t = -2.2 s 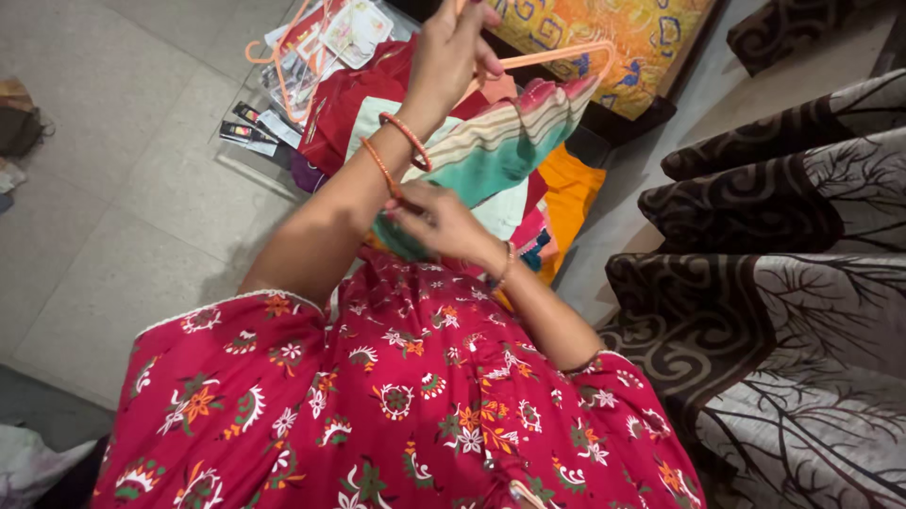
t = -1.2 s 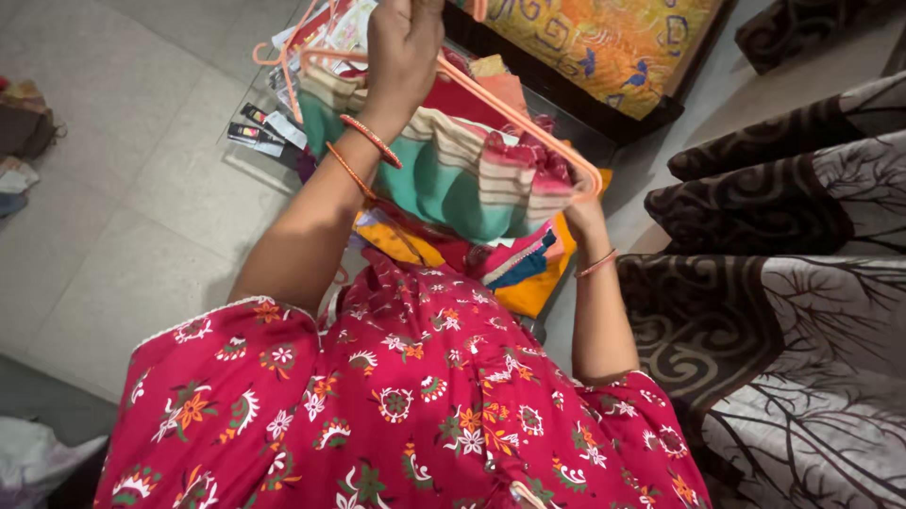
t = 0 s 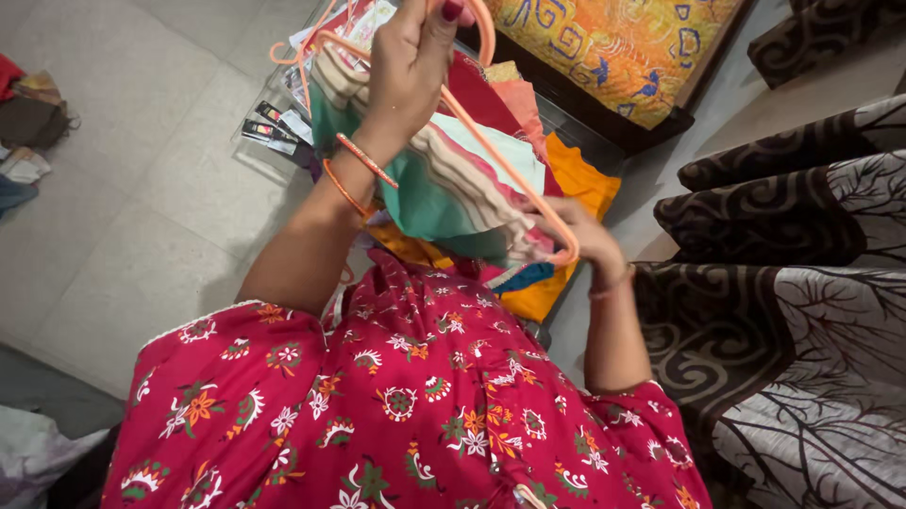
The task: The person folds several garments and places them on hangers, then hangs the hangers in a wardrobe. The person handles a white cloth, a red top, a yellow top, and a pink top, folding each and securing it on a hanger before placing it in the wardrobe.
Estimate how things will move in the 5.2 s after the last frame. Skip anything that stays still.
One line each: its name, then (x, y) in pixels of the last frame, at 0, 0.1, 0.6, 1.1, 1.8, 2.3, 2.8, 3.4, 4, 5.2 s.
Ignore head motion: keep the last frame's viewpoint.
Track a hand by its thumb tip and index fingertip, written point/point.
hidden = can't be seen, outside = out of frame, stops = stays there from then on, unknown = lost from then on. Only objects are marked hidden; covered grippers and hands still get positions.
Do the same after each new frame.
peach plastic hanger: (447, 99) (442, 106) (414, 123) (406, 129) (416, 116) (463, 86) (470, 63) (476, 37) (478, 53) (431, 35)
green, cream and red patterned garment: (432, 184) (433, 190) (432, 194) (478, 144) (584, 120) (442, 173) (444, 161) (445, 150) (472, 144) (424, 90)
left hand: (450, 6)/(463, 17) (444, 15)/(457, 18) outside/(420, 12) (403, 3)/(419, 17) outside outside unknown
right hand: (531, 221)/(522, 209) (521, 223)/(514, 216) (457, 192)/(439, 200) (591, 75)/(580, 74) (837, 31)/(797, 22) (534, 173)/(529, 167) (595, 183)/(588, 181) (544, 122)/(563, 110) (592, 128)/(601, 123) (442, 115)/(439, 107)

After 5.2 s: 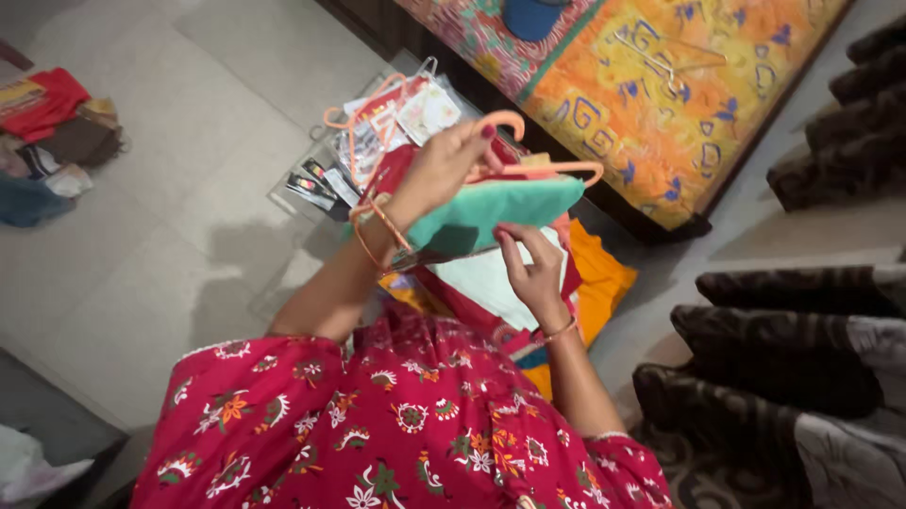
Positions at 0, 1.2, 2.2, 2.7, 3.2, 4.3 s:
peach plastic hanger: (503, 168) (331, 216) (158, 467) outside outside hidden
green, cream and red patterned garment: (488, 212) (368, 279) outside outside outside outside
left hand: (484, 134)/(491, 148) (320, 234)/(322, 208) (176, 483)/(170, 446) outside outside outside
right hand: (502, 236)/(500, 228) (374, 364)/(358, 333) (321, 419)/(315, 416) (341, 395)/(327, 393) outside outside

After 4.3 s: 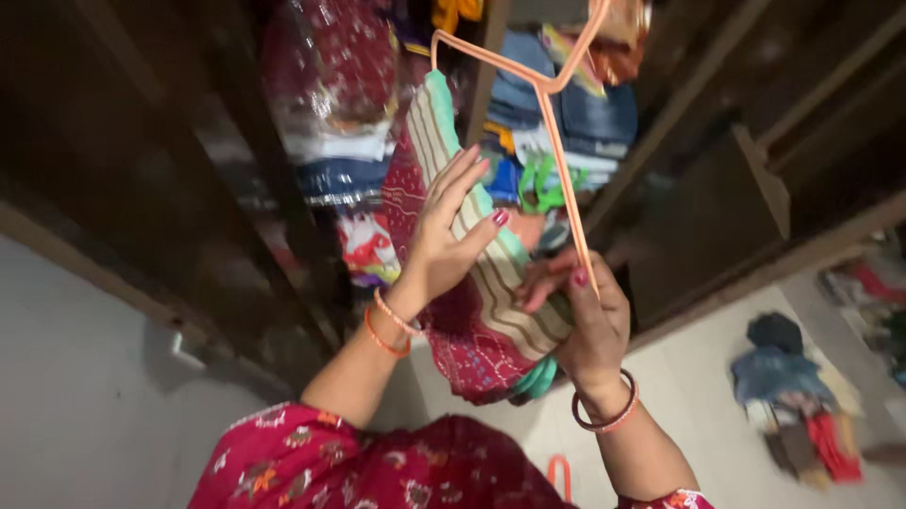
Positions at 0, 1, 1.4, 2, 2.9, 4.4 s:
peach plastic hanger: (541, 88) outside outside outside outside hidden
green, cream and red patterned garment: (467, 262) outside outside outside outside hidden
left hand: (498, 220)/(485, 162) (473, 54)/outside outside outside outside (613, 341)/(659, 344)
right hand: (582, 271)/(552, 266) outside outside outside outside (617, 371)/(634, 370)

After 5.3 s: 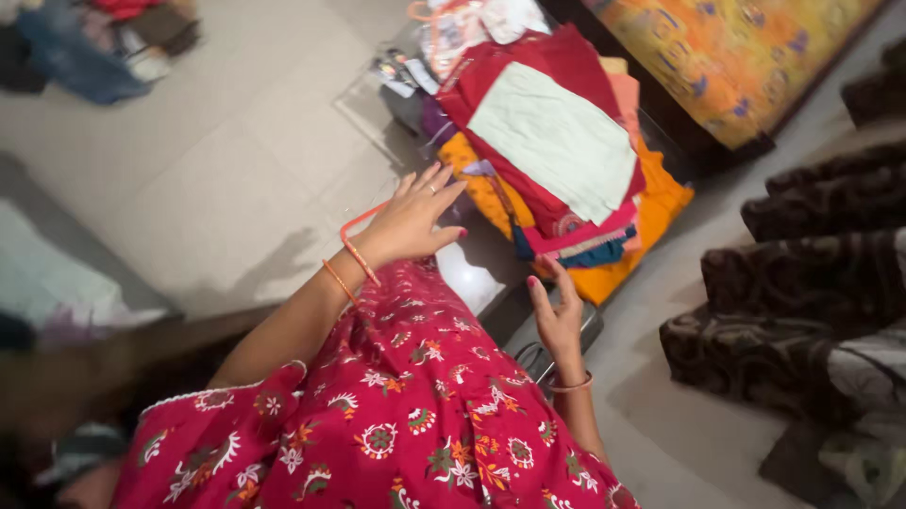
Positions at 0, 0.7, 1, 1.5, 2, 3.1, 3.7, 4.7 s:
white folded cloth: (555, 141) (555, 141) (555, 141) (555, 141) (555, 141) (552, 159) (559, 144) (566, 192)
left hand: (460, 235)/(461, 183) (477, 125)/(481, 90) (500, 133)/(503, 106) (528, 139)/(525, 114) (521, 148)/(511, 128) (512, 116)/(492, 94) (505, 108)/(493, 108) (563, 169)/(548, 158)
right hand: (532, 281)/(544, 259) (550, 167)/(564, 148) (575, 181)/(588, 167) (624, 189)/(635, 174) (632, 183)/(638, 171) (601, 109)/(605, 101) (605, 136)/(608, 132) (629, 214)/(632, 214)

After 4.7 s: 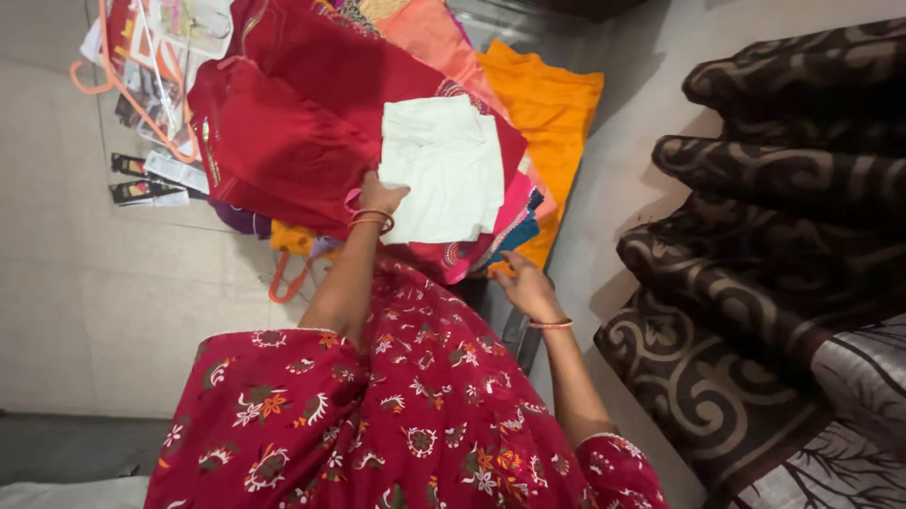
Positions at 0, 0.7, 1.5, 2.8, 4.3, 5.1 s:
white folded cloth: (440, 170) (470, 174) outside stops
pink ribbon: (353, 202) (353, 202) (416, 90) (496, 50) (496, 50) (502, 35)
silver metal hanger: (158, 31) (158, 31) (158, 31) (158, 31) (349, 133) (334, 129)
left hand: (409, 187)/(386, 174) (472, 179)/(470, 178) (365, 161)/(361, 159) (231, 89)/(216, 75) (309, 192)/(306, 201) (320, 197)/(324, 177)
right hand: (496, 270)/(505, 252) (498, 209)/(508, 176) (433, 4)/outside (370, 159)/(376, 106) (472, 191)/(478, 175) (447, 130)/(450, 109)

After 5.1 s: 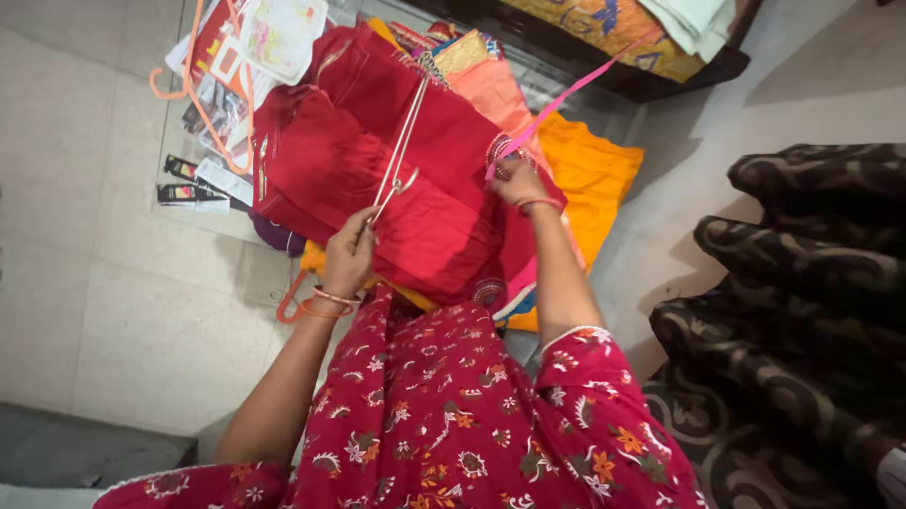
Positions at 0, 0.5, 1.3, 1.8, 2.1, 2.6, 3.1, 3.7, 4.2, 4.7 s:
pink ribbon: (552, 106) (564, 97) hidden hidden hidden hidden hidden hidden (720, 2) (720, 2)
silver metal hanger: (395, 170) (403, 183) (423, 204) (449, 209) (464, 204) (461, 207) (450, 203) (402, 186) (422, 193) (440, 211)
red embroidered garment: (396, 177) (396, 177) (396, 182) (401, 183) (407, 185) (401, 184) (405, 179) (406, 190) (398, 180) (424, 199)
left hand: (369, 230)/(376, 212) (379, 233)/(376, 228) (391, 237)/(388, 239) (414, 234)/(410, 236) (418, 234)/(414, 236) (423, 236)/(431, 227) (412, 237)/(418, 229) (384, 214)/(383, 193) (409, 227)/(403, 213) (430, 240)/(436, 215)
right hand: (491, 184)/(495, 165) (539, 156)/(547, 157) (457, 267)/(474, 259) (448, 259)/(459, 247) (466, 264)/(470, 241) (507, 261)/(529, 257) (501, 260)/(511, 258) (488, 264)/(487, 258) (454, 267)/(456, 242) (483, 282)/(482, 248)

